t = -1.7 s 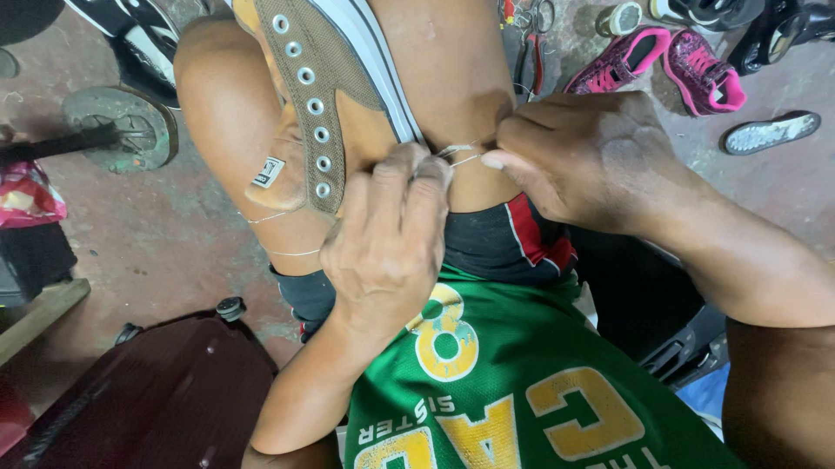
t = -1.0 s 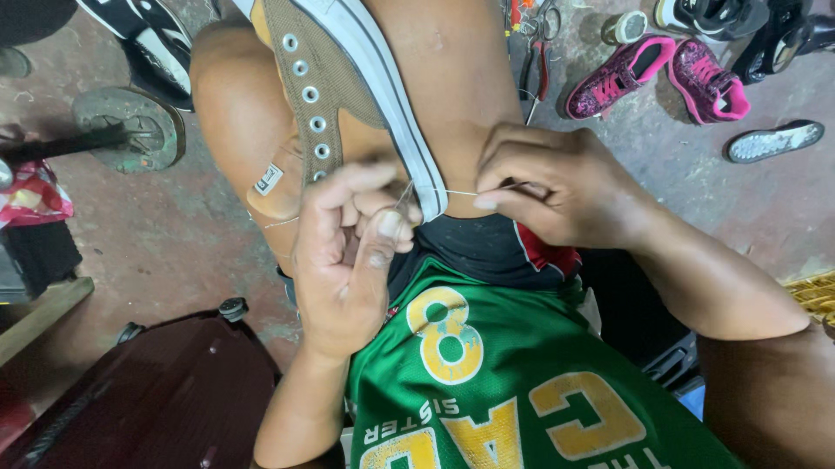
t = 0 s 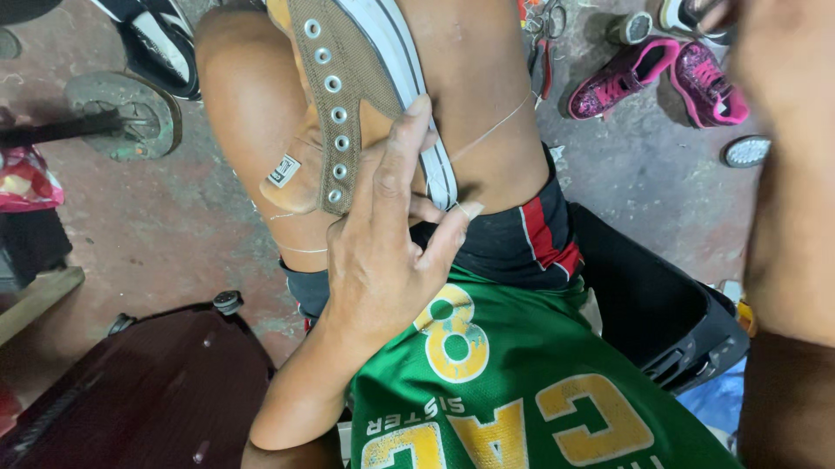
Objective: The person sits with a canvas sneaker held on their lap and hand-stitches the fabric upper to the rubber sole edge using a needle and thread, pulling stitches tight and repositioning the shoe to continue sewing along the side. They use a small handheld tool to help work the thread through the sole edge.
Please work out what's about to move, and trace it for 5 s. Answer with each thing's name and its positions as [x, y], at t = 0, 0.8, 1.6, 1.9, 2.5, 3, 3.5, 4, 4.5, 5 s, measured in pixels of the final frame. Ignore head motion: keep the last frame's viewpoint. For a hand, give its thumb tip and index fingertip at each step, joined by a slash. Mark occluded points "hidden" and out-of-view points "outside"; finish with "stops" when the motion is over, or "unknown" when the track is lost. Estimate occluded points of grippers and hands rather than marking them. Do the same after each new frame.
tan canvas high-top sneaker: [365, 102] [369, 127] [357, 138] [374, 122] [373, 119] [377, 120] [365, 116] [336, 65] [363, 113] [370, 100]
wooden-handled stitching awl: hidden [504, 194] [459, 181] [505, 182] [517, 175] [520, 156] [472, 118] [437, 17] [569, 60] [529, 193]
white stitching thread: [489, 133] [467, 184] [299, 218] [486, 120] [463, 172] [453, 171] [503, 72] [485, 90] [471, 106] [496, 111]
left hand: [471, 213]/[408, 109] [340, 232]/[333, 218] [259, 250]/[260, 244] [361, 218]/[356, 211] [365, 225]/[364, 224] [391, 200]/[387, 169] [388, 205]/[394, 192] [385, 169]/[380, 145] [366, 223]/[368, 177] [401, 185]/[379, 145]
right hand: [701, 21]/outside [460, 226]/[459, 134] [399, 214]/[421, 136] [476, 237]/[480, 116] [475, 180]/[496, 173] [525, 115]/[513, 147] [441, 119]/[457, 145] outside/[417, 54] [604, 5]/[546, 36] [498, 174]/[477, 152]

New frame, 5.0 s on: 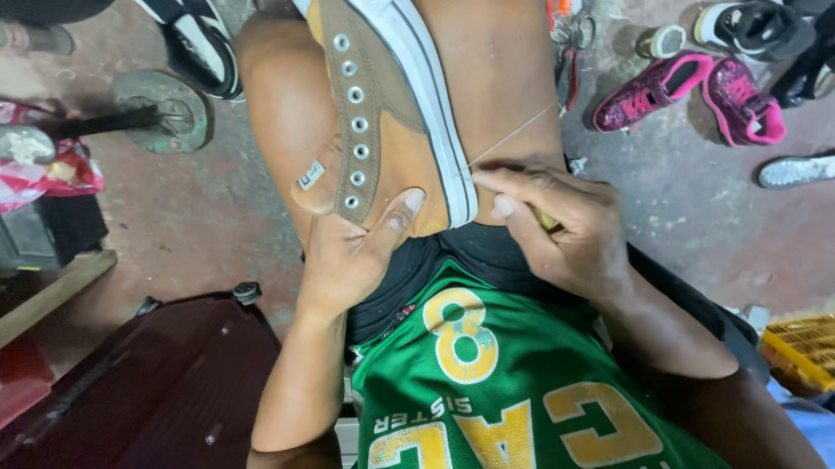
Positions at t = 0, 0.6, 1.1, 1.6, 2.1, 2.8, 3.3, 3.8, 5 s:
tan canvas high-top sneaker: [389, 115] [386, 117] [387, 117] [377, 112] [378, 131] [414, 136] [390, 133] [392, 122] [391, 126]
wooden-handled stitching awl: [538, 212] [519, 214] [517, 220] [450, 157] [453, 174] [543, 161] [478, 178] hidden [517, 151]
white stitching thread: [513, 133] [513, 133] [513, 133] [513, 133] [450, 191] [367, 268] [456, 176] [542, 124] [484, 160]
left hand: [414, 197]/[396, 157] [411, 197]/[388, 147] [417, 199]/[402, 162] [407, 182]/[383, 149] [355, 234]/[357, 223] [336, 291]/[328, 287] [366, 218]/[371, 187] [397, 210]/[400, 188] [377, 220]/[380, 204]
right hand: [509, 192]/[489, 169] [489, 195]/[465, 172] [494, 199]/[466, 171] [469, 191]/[445, 164] [466, 182]/[460, 170] [515, 165]/[509, 152] [488, 182]/[479, 171] [510, 200]/[470, 170] [513, 168]/[553, 161]

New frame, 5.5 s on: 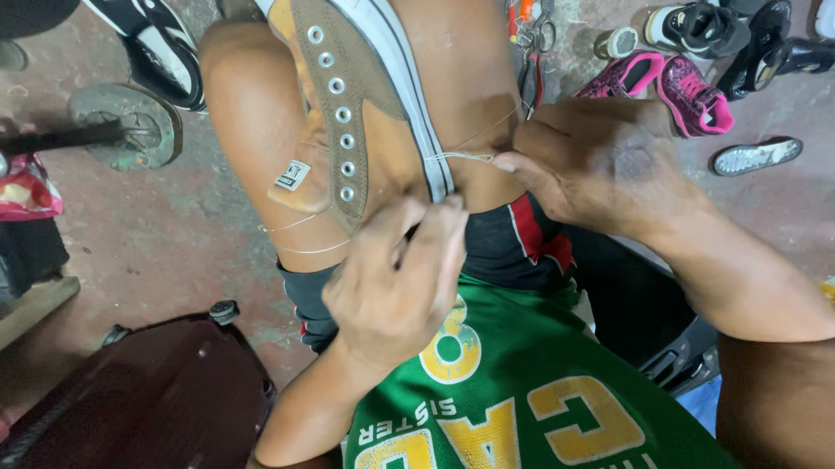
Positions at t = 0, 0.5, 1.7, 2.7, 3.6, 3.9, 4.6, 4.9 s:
tan canvas high-top sneaker: [365, 111] [368, 101] [376, 83] [366, 97] [369, 124] [363, 121] [367, 123] [374, 118]
wooden-handled stitching awl: [502, 159] [512, 130] [486, 165] hidden [495, 186] [452, 171] [488, 177] [485, 152]
white stitching thread: [463, 156] [475, 142] [463, 159] [483, 125] [471, 177] [334, 241] [472, 120] [447, 140]
left hand: [455, 218]/[447, 207] [453, 171]/[447, 154] [405, 183]/[394, 158] [481, 206]/[416, 101] [353, 226]/[340, 203] [307, 210]/[286, 264] [352, 214]/[351, 195] [357, 216]/[352, 222]
right hand: [500, 160]/[531, 152] [511, 143]/[541, 140] [456, 181]/[469, 146] [710, 18]/outside [451, 222]/[456, 126] [387, 202]/[405, 119] [452, 222]/[466, 96] [446, 198]/[463, 117]

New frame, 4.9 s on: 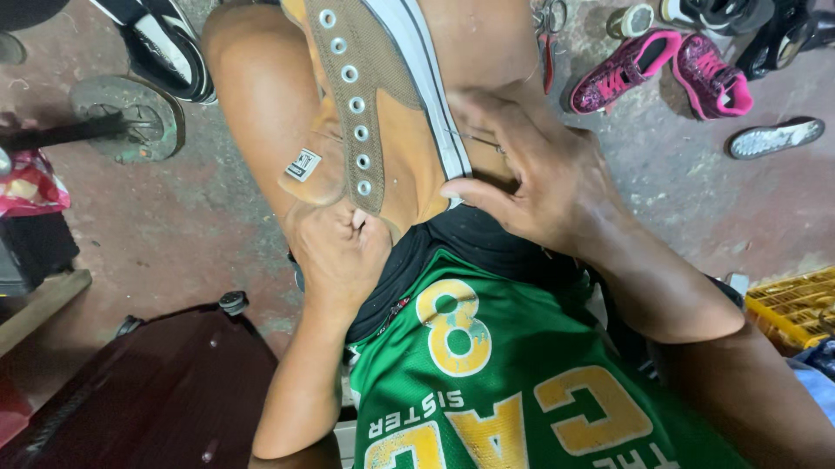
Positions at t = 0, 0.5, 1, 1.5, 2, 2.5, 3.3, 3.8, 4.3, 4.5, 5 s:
tan canvas high-top sneaker: [381, 111] [383, 112] [381, 112] [347, 70] [373, 100] [371, 98] [375, 99] [386, 111] [443, 96] [450, 89] [396, 102]
wooden-handled stitching awl: [498, 147] [551, 137] [486, 105] [453, 55] [470, 7] [583, 146] [518, 170] [493, 150] [615, 56] [627, 52] [588, 56]
white stitching thread: [457, 133] [482, 144] [514, 57] [265, 202] [428, 94] [489, 59] [489, 59] [489, 59] [421, 266] [393, 247] [538, 152]
left hand: [365, 213]/[361, 220] [378, 218]/[375, 211] [393, 196]/[392, 184] [390, 184]/[387, 149] [365, 212]/[369, 172] [407, 168]/[379, 126] [419, 168]/[383, 141] [403, 246]/[414, 172] [320, 309]/[328, 304] [264, 281]/[233, 239] [439, 136]/[407, 119]
right hand: [457, 195]/[475, 110] [506, 138]/[517, 148] [458, 109]/[475, 136] [407, 35]/[433, 81] [462, 4]/[450, 47] [539, 123]/[529, 114] [484, 158]/[467, 140] [431, 218]/[484, 138] [579, 62]/[595, 73] [597, 49]/[613, 68] [514, 166]/[534, 84]

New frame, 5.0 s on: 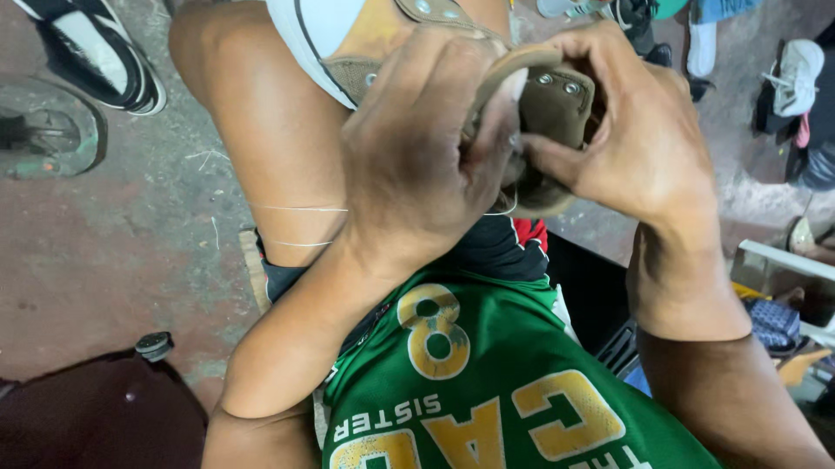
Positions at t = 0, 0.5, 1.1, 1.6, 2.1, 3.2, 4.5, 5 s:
tan canvas high-top sneaker: [450, 72] [452, 83] [474, 69] [474, 60] [479, 61] [394, 109] [386, 92] [405, 110]
wooden-handled stitching awl: [592, 53] [562, 55] [562, 42] [572, 38] [594, 137] [543, 186] [453, 122] [476, 136]
left hand: [514, 90]/[491, 71] [522, 92]/[504, 74] [565, 74]/[555, 52] [549, 47]/[535, 43] [434, 90]/[368, 74] [410, 175]/[400, 137] [420, 157]/[402, 131] [417, 193]/[402, 170]
right hand: [538, 142]/[564, 66] [569, 91]/[567, 55] [562, 75]/[571, 51] [549, 84]/[573, 28] [511, 172]/[590, 95] [509, 170]/[493, 148] [491, 164]/[460, 129] [497, 176]/[479, 163]

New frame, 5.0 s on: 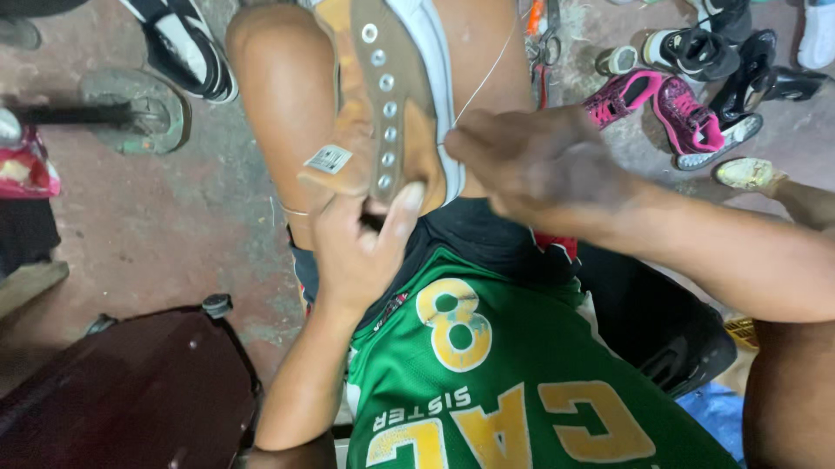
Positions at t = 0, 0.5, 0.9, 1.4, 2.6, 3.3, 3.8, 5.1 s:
tan canvas high-top sneaker: [394, 104] [412, 114] [413, 107] [409, 102] [397, 104] [398, 106] [399, 86] [398, 73]
wooden-handled stitching awl: [473, 132] [496, 146] [493, 137] [503, 137] hidden [517, 124] [522, 146] hidden
white stitching thread: [485, 78] [383, 234] [336, 207] [373, 230] [479, 91] [480, 150] [481, 151] [487, 128]
left hand: [403, 184]/[392, 161] [332, 262]/[324, 264] [282, 221]/[265, 212] [342, 245]/[335, 251] [407, 181]/[398, 174] [385, 184]/[387, 167] [492, 163]/[485, 135] [479, 188]/[438, 84]
right hand: [495, 172]/[475, 158] [502, 153]/[498, 140] [506, 143]/[501, 130] [500, 145]/[495, 132] [494, 161]/[484, 141] [507, 140]/[544, 123] [514, 155]/[564, 142] [570, 83]/[576, 79]

